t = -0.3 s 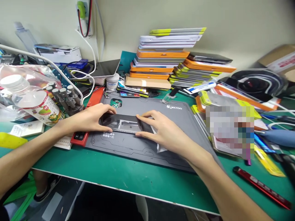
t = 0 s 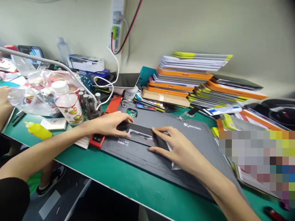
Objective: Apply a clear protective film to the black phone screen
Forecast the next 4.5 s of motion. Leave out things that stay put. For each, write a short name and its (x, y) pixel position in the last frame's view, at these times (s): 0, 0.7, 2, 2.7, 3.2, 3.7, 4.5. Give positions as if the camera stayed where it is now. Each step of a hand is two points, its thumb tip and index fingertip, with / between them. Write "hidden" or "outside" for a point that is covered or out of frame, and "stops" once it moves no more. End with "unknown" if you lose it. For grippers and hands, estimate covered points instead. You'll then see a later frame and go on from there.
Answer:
clear protective film: (140, 134) (132, 133) stops
white cleaning wipe: (175, 164) (175, 164) (151, 148) (150, 147) (152, 148) (151, 150) (150, 154)
left hand: (128, 135)/(132, 123) (121, 120)/(126, 121) (117, 119)/(126, 123) (118, 120)/(126, 123) stops
right hand: (151, 147)/(150, 129) (179, 143)/(178, 142) (150, 137)/(147, 138) (153, 139)/(148, 137) (157, 142)/(150, 139) (157, 149)/(148, 141) (157, 152)/(145, 140)

